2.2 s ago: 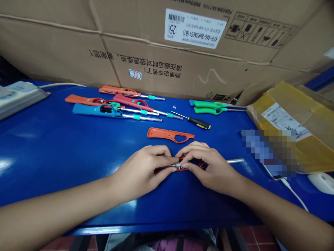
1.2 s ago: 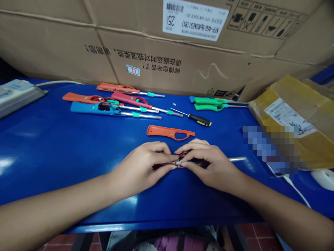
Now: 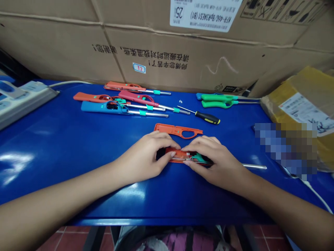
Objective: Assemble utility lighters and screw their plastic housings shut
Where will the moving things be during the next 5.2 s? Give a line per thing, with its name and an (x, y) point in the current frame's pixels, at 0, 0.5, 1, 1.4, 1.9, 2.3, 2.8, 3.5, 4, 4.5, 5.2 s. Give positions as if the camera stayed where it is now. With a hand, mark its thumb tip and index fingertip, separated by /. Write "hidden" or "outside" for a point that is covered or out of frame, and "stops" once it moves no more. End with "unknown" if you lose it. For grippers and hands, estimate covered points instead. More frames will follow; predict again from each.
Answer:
orange utility lighter body with metal nozzle: (190, 157) (183, 156) (182, 156) (181, 156) (180, 157) (180, 157) (180, 157) (180, 161) (181, 162) (184, 154) (187, 149)
orange plastic housing cover: (177, 130) (177, 130) (177, 130) (177, 130) (179, 131) (180, 134) (182, 136) (178, 155) (177, 155) (181, 150) (184, 146)
left hand: (175, 152)/(183, 152) (175, 154)/(179, 147) (176, 154)/(181, 153) (177, 155)/(180, 153) (171, 133)/(174, 127) (167, 135)/(169, 126) (175, 140)/(176, 136) (170, 163)/(168, 155) (169, 165)/(167, 156) (175, 157)/(174, 149) (179, 155)/(179, 149)
right hand: (187, 160)/(183, 155) (206, 144)/(200, 143) (206, 159)/(208, 156) (203, 156)/(209, 157) (207, 137)/(205, 133) (204, 138)/(201, 134) (210, 135)/(204, 134) (209, 160)/(207, 161) (206, 160)/(208, 163) (204, 154)/(208, 153) (207, 147)/(208, 147)

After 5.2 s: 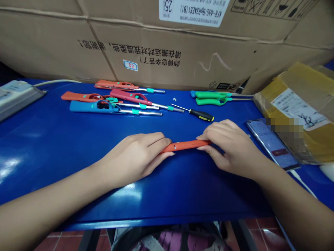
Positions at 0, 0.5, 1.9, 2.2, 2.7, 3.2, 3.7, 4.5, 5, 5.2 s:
orange utility lighter body with metal nozzle: (180, 148) (187, 147) (185, 147) (187, 143) (189, 137) (192, 136) (189, 140) (187, 152) (194, 154) (196, 155)
orange plastic housing cover: (177, 145) (181, 144) (182, 145) (183, 140) (184, 134) (186, 134) (184, 139) (181, 150) (190, 152) (191, 154)
black and yellow screwdriver: (196, 114) (196, 114) (196, 114) (196, 114) (196, 114) (196, 114) (196, 114) (196, 114) (198, 113) (203, 109)
left hand: (171, 154)/(172, 148) (170, 155)/(173, 145) (173, 152)/(178, 144) (170, 147)/(176, 138) (171, 139)/(169, 133) (170, 143)/(175, 129) (175, 145)/(173, 133) (177, 158)/(180, 153) (177, 159)/(180, 148) (179, 149)/(182, 139)
right hand: (200, 145)/(201, 145) (196, 150)/(195, 147) (189, 152)/(187, 144) (202, 141)/(195, 141) (201, 139)/(203, 141) (208, 139)/(202, 129) (195, 151)/(194, 137) (184, 156)/(187, 153) (204, 120)/(203, 113) (210, 113)/(208, 111)

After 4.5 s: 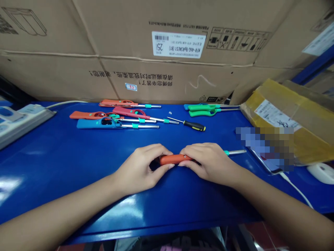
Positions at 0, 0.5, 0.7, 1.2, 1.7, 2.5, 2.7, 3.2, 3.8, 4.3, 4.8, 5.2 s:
black and yellow screwdriver: (189, 125) (191, 125) (194, 121) (207, 110) (212, 109) (208, 112) (208, 112) (207, 113) (206, 114) (205, 114) (206, 114) (212, 113)
left hand: (172, 165)/(175, 161) (172, 167)/(176, 157) (174, 157)/(177, 148) (172, 111)/(169, 108) (174, 108)/(172, 106) (172, 108)/(169, 106) unknown
right hand: (179, 164)/(182, 161) (196, 130)/(195, 124) (200, 124)/(198, 122) (214, 115)/(207, 119) (218, 113)/(213, 121) (214, 116)/(211, 123) (214, 116)/(210, 124) (213, 117)/(210, 125) (212, 117)/(209, 125) (211, 118)/(208, 126) (212, 118)/(209, 125) (219, 115)/(212, 113)

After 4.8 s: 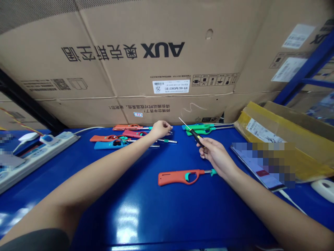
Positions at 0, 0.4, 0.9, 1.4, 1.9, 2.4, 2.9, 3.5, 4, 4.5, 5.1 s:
black and yellow screwdriver: (195, 135) (199, 134) (189, 136) (187, 147) (186, 148) (186, 148) (187, 148) (186, 139) (169, 163) (169, 165) (171, 165)
tiny silver screw: hidden (165, 131) (154, 157) (156, 163) (155, 164) (156, 164) (156, 164) (159, 155) (148, 184) stops
right hand: (198, 138)/(199, 143) (203, 135)/(201, 134) (192, 125)/(193, 132) (190, 136)/(189, 142) (188, 137)/(189, 143) (189, 137)/(189, 143) (189, 138)/(188, 143) (188, 136)/(188, 131) (169, 165)/(166, 150) (167, 174)/(164, 154) unknown

